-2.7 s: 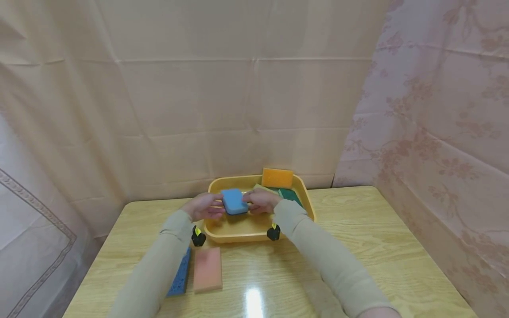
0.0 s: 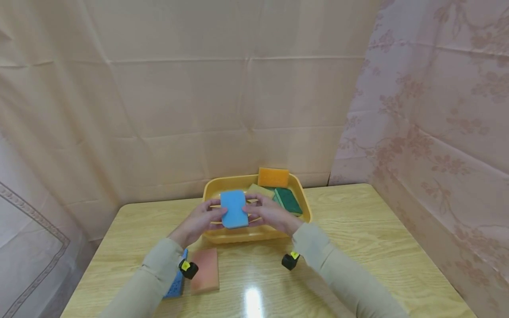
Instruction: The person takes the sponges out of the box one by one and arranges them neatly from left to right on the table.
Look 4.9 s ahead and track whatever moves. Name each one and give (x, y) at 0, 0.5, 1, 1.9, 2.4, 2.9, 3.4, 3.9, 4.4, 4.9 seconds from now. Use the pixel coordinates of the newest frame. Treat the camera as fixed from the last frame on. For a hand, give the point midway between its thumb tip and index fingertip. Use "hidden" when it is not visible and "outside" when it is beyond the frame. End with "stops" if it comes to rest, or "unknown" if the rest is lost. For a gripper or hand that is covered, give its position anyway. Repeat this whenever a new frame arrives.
light blue rounded sponge: (234, 209) (234, 213) (236, 219) (236, 233) (235, 241) (237, 247) (235, 257) (234, 261) stops
left hand: (227, 206) (227, 209) (227, 215) (226, 228) (225, 239) (226, 245) (225, 254) (226, 259) (225, 264) (224, 263)
right hand: (244, 203) (245, 206) (245, 212) (246, 223) (245, 230) (247, 241) (246, 254) (245, 258) stops

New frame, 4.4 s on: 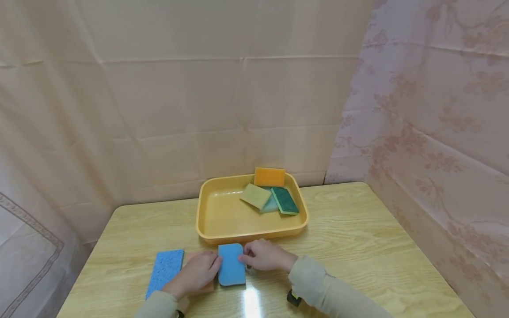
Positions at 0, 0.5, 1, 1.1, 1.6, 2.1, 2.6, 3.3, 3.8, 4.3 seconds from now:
left hand: (221, 264) (221, 263) (222, 263) (222, 263) (221, 264) (220, 263) (216, 259) (232, 244) (247, 217) (253, 203)
right hand: (243, 261) (243, 262) (243, 262) (242, 262) (242, 262) (243, 263) (242, 261) (249, 221) (260, 193) (266, 189)

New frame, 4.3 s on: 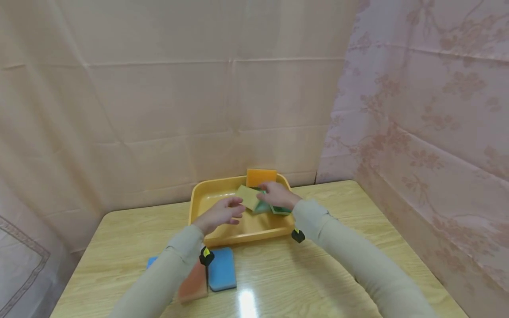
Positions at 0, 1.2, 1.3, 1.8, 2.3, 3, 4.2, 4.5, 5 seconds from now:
left hand: (245, 204) (236, 196) (236, 197) (242, 197) (243, 198) (242, 197) (243, 201) (241, 200) (240, 197)
right hand: (258, 190) (251, 182) (251, 183) (251, 188) stops

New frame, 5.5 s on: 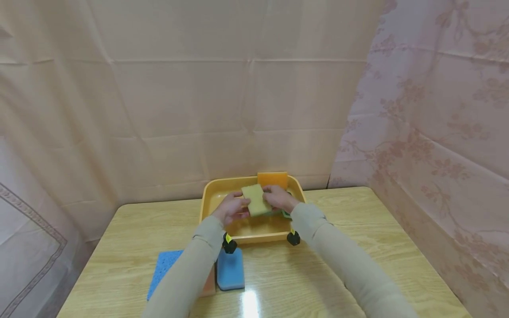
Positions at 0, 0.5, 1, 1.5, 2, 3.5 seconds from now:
yellow rectangular sponge: (256, 200) (257, 200) (255, 197) (257, 199) (257, 203) (259, 222)
left hand: (249, 197) (248, 197) (246, 194) (247, 195) (248, 197) (249, 214)
right hand: (262, 192) (264, 194) (262, 192) (265, 193) (268, 196) (267, 215)

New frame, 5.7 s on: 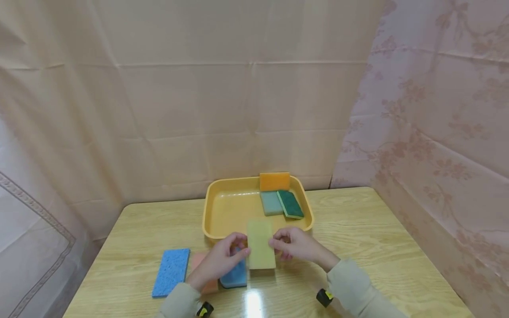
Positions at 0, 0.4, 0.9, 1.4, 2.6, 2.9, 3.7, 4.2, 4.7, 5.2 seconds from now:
yellow rectangular sponge: (261, 245) (260, 251) (260, 257) (259, 260) (260, 262) (260, 263) (261, 264) stops
left hand: (250, 244) (251, 250) (251, 256) (251, 259) (252, 262) (253, 263) (252, 265) (252, 265) (253, 266) (260, 258)
right hand: (271, 244) (270, 251) (270, 257) (270, 260) (270, 261) (271, 263) (273, 263) (272, 262) (273, 262) (277, 247)

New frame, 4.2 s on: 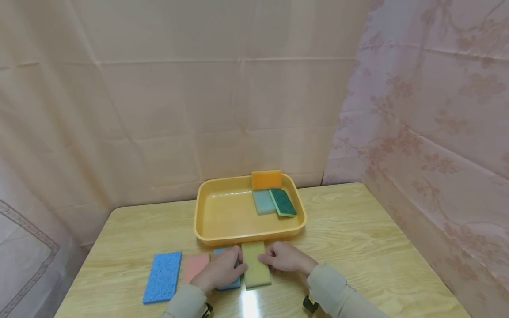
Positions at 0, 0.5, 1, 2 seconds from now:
left hand: (246, 265) (246, 267) (254, 258) (275, 202)
right hand: (265, 261) (267, 262) (270, 247) (280, 185)

